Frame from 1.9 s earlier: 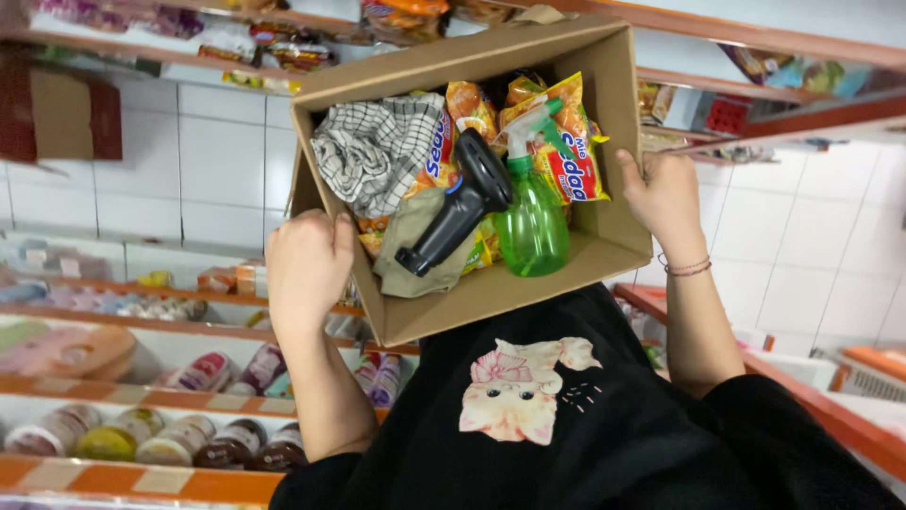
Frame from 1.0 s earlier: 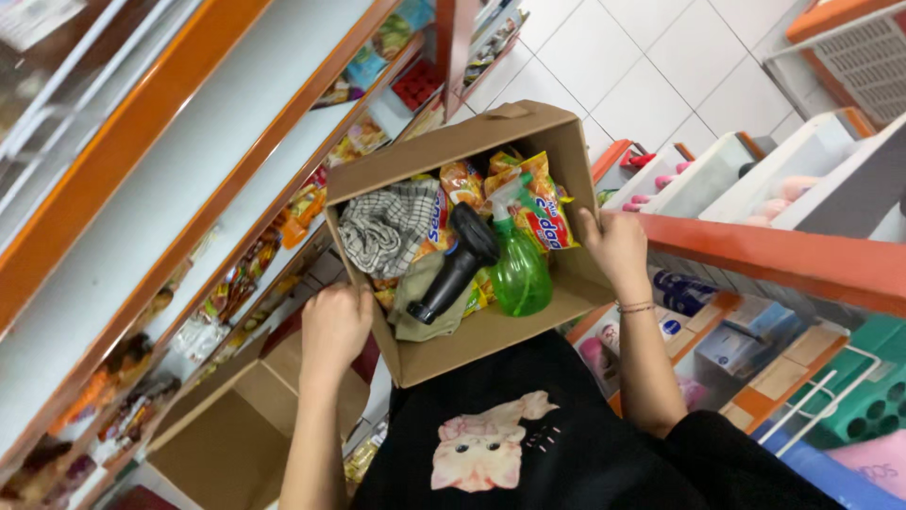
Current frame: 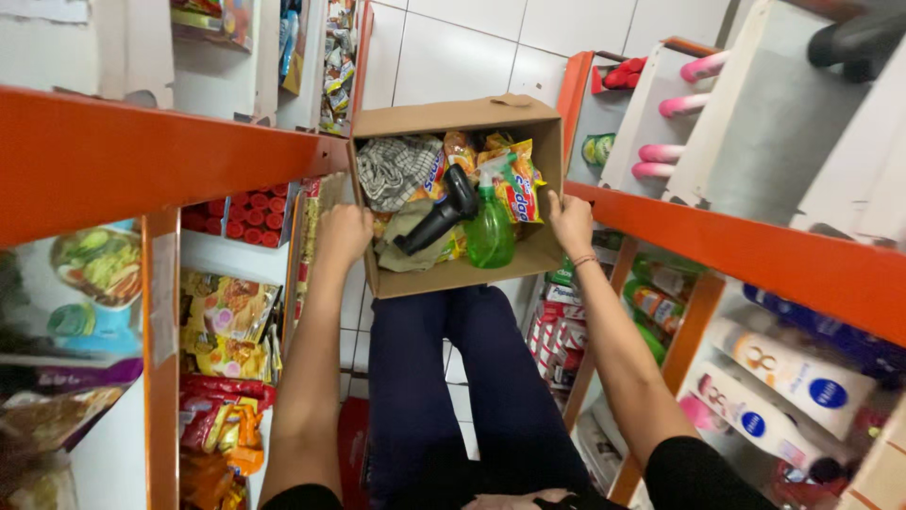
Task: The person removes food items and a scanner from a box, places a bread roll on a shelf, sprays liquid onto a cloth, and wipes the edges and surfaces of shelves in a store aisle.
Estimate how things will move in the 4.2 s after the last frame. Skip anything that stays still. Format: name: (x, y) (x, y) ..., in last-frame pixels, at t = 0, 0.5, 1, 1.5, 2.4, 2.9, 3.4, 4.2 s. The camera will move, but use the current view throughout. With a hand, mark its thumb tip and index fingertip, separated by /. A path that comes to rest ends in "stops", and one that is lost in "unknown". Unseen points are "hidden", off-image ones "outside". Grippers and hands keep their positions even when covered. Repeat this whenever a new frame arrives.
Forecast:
cardboard box of noodle packets and supplies: (456, 195) (453, 180) (450, 186) (482, 137) stops
empty cardboard box: (318, 501) (318, 501) (318, 501) (318, 501) (318, 501) (318, 501) (304, 446) outside
black barcode scanner: (443, 213) (439, 199) (442, 203) (473, 148) stops
green spray bottle: (488, 224) (483, 210) (486, 210) (519, 149) stops
olive green cloth: (408, 238) (409, 221) (413, 226) (467, 208) hidden hidden hidden hidden
left hand: (368, 208)/(357, 222) (373, 195)/(363, 203) (379, 194)/(369, 206) (468, 230)/(466, 232) outside outside outside outside
right hand: (548, 190)/(556, 203) (534, 169)/(544, 187) (526, 168)/(547, 187) (523, 201)/(548, 204) outside outside outside outside

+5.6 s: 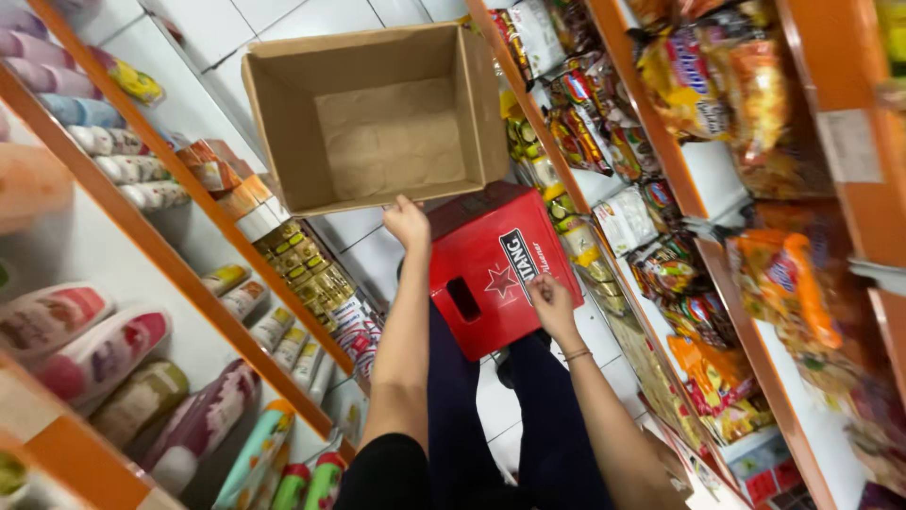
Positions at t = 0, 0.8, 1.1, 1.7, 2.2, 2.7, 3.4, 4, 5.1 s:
cardboard box of noodle packets and supplies: (638, 465) (638, 465) (638, 465) (638, 465) (638, 465) (638, 465) (638, 465) (638, 465) (640, 425)
empty cardboard box: (375, 120) (352, 129) (383, 127) stops
red Bintang crate: (503, 272) (503, 272) (486, 240) (515, 284) (522, 301) (535, 328) (553, 364) stops
black barcode scanner: (630, 454) (630, 454) (630, 454) (630, 454) (630, 454) (630, 454) (630, 454) (630, 454) (633, 403)
green spray bottle: (608, 475) (608, 475) (608, 475) (608, 475) (608, 475) (608, 475) (608, 475) (608, 475) (606, 422)
olive green cloth: hidden hidden hidden hidden hidden hidden hidden (671, 484) (646, 400)
left hand: (397, 188)/(418, 201) (390, 172)/(407, 178) (468, 186)/(462, 181) (479, 247)/(486, 215) (478, 256)/(517, 215) (513, 272)/(554, 232) (619, 337)/(672, 316) (664, 421)/(692, 425) (642, 393)/(646, 381)
right hand: (523, 276)/(526, 285) (523, 258)/(526, 265) (528, 254)/(530, 262) (544, 258)/(547, 268) (561, 272)/(563, 279) (587, 300)/(587, 309) (652, 360)/(646, 365) (642, 449)/(634, 448) (589, 453)/(575, 461)

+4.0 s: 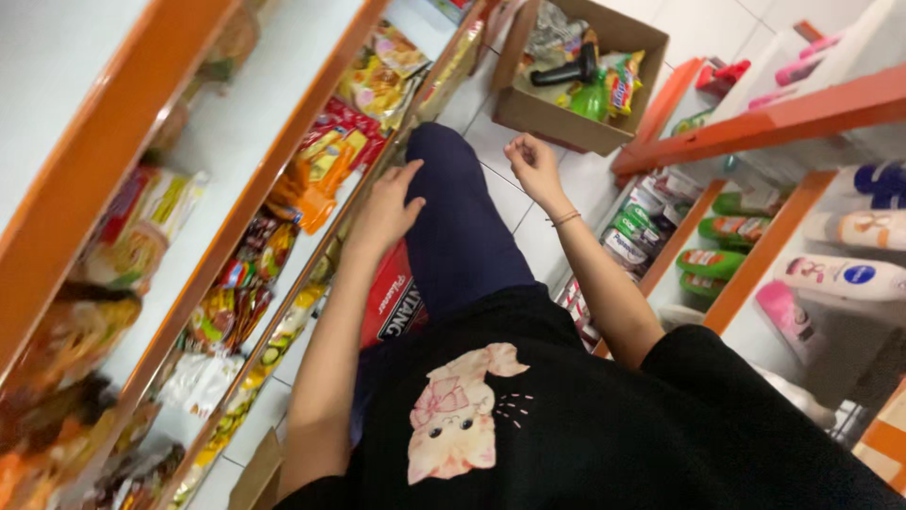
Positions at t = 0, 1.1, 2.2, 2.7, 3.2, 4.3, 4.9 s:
cardboard box of noodle packets and supplies: (580, 74) (522, 82) (506, 141) (491, 160) (550, 128) (383, 359) outside
black barcode scanner: (569, 71) (500, 91) (485, 156) (472, 167) (520, 142) (377, 358) outside
green spray bottle: (592, 96) (540, 116) (523, 176) (518, 187) (603, 166) (458, 457) outside
olive green cloth: (545, 85) (479, 102) (472, 151) (461, 172) (516, 147) outside outside
left hand: (423, 201)/(419, 158) (442, 159)/(428, 154) (433, 142)/(415, 145) (418, 161)/(403, 169) (436, 136)/(410, 157) outside outside
right hand: (506, 145)/(509, 154) (568, 144)/(588, 150) (545, 212)/(559, 218) (558, 195)/(562, 211) (650, 187)/(658, 205) (655, 171)/(669, 177) (114, 447)/(173, 398)

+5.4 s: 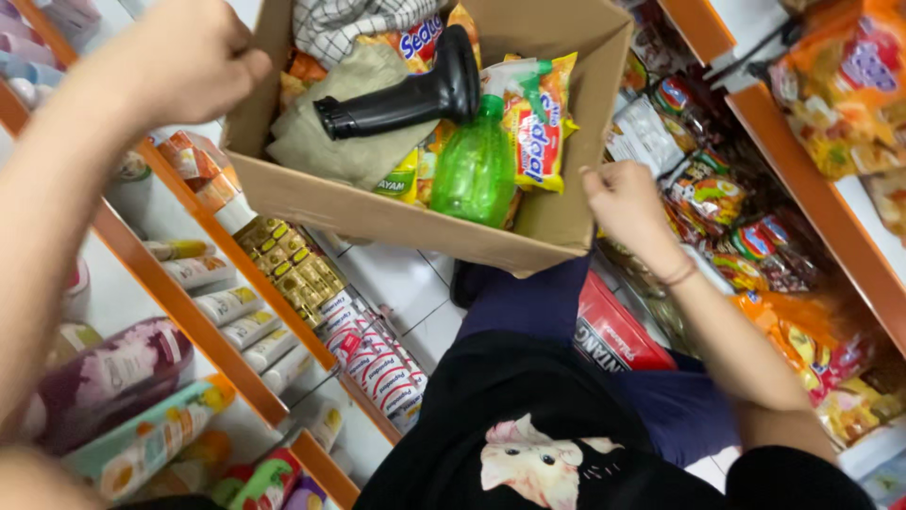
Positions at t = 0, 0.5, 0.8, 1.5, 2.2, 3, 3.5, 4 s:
cardboard box of noodle packets and supplies: (425, 113) (416, 77) (417, 73) (445, 84) (453, 84) (451, 57) stops
black barcode scanner: (408, 99) (397, 53) (393, 62) (412, 55) (444, 52) (435, 72) (457, 70) (457, 70)
green spray bottle: (477, 163) (455, 67) (453, 54) (434, 43) (461, 59) (461, 59) (498, 69) (833, 70)
olive green cloth: (347, 127) (342, 97) (342, 112) (368, 96) stops
left hand: (259, 61)/(232, 65) (278, 19)/(262, 33) (284, 28)/(273, 43) (303, 7)/(295, 17) (415, 76)/(422, 29) (481, 92)/(475, 46) (515, 76)/(517, 45) (791, 141)/(859, 17)
right hand: (585, 170)/(600, 196) (535, 122)/(545, 147) (523, 122)/(534, 149) (530, 142)/(538, 164) (536, 138)/(549, 162) (511, 121)/(520, 119) (504, 129)/(523, 102) (606, 162)/(641, 103)

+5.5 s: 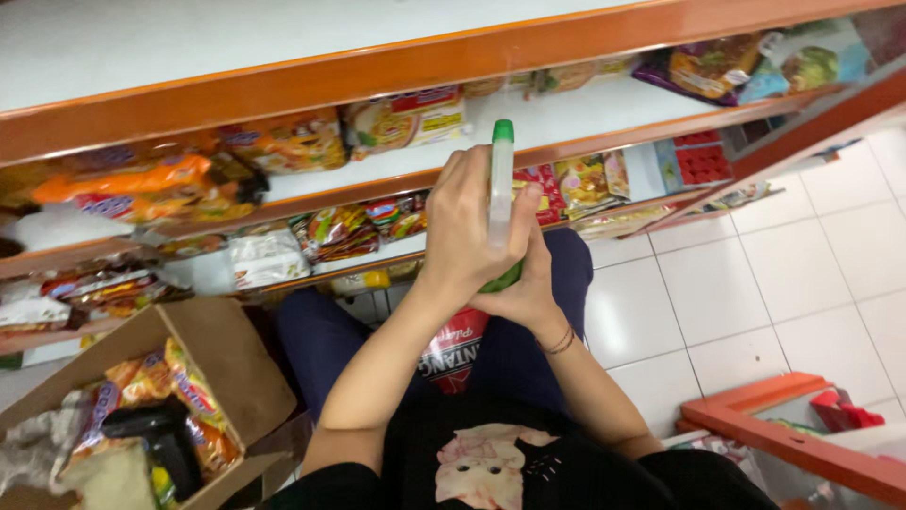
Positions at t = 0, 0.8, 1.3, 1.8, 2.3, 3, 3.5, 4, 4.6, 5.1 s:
green spray bottle: (500, 258) (757, 237) (801, 229) (759, 296) (704, 297) (563, 294) (449, 315) (354, 333) (290, 350) (194, 399)
olive green cloth: (102, 479) (102, 479) (102, 479) (102, 479) (102, 479) (102, 479) (102, 479) (102, 479) (102, 479) (121, 489)
left hand: (535, 187)/(506, 169) (834, 177)/(802, 149) (896, 176)/(866, 146) (848, 255)/(823, 221) (768, 248)/(743, 225) (585, 238)/(565, 235) (435, 259)/(422, 260) (301, 296)/(297, 297) (224, 388)/(146, 374) (180, 464)/(175, 454)
right hand: (457, 289)/(505, 209) (657, 271)/(741, 203) (706, 262)/(796, 204) (696, 312)/(760, 275) (660, 317)/(703, 271) (548, 328)/(562, 264) (443, 352)/(440, 284) (361, 375)/(335, 312) (295, 394)/(253, 340) (184, 450)/(133, 391)

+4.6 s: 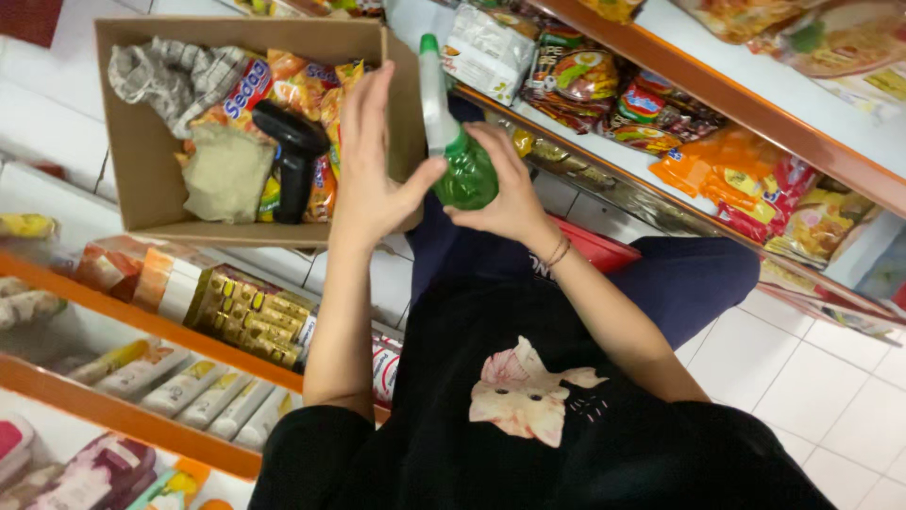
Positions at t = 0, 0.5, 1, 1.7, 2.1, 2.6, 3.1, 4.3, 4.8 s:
green spray bottle: (460, 163) (350, 135) (339, 143) (365, 159) stops
olive green cloth: (228, 173) (225, 161) (237, 163) (350, 146) (537, 158) outside outside outside outside
left hand: (436, 156)/(386, 77) (278, 181)/(277, 168) (260, 153)/(244, 137) (305, 145)/(308, 124) (555, 211)/(526, 101) outside outside outside outside
right hand: (450, 209)/(467, 128) (328, 178)/(332, 83) (316, 184)/(325, 93) (384, 127)/(374, 112) (535, 125)/(528, 115) outside outside outside outside

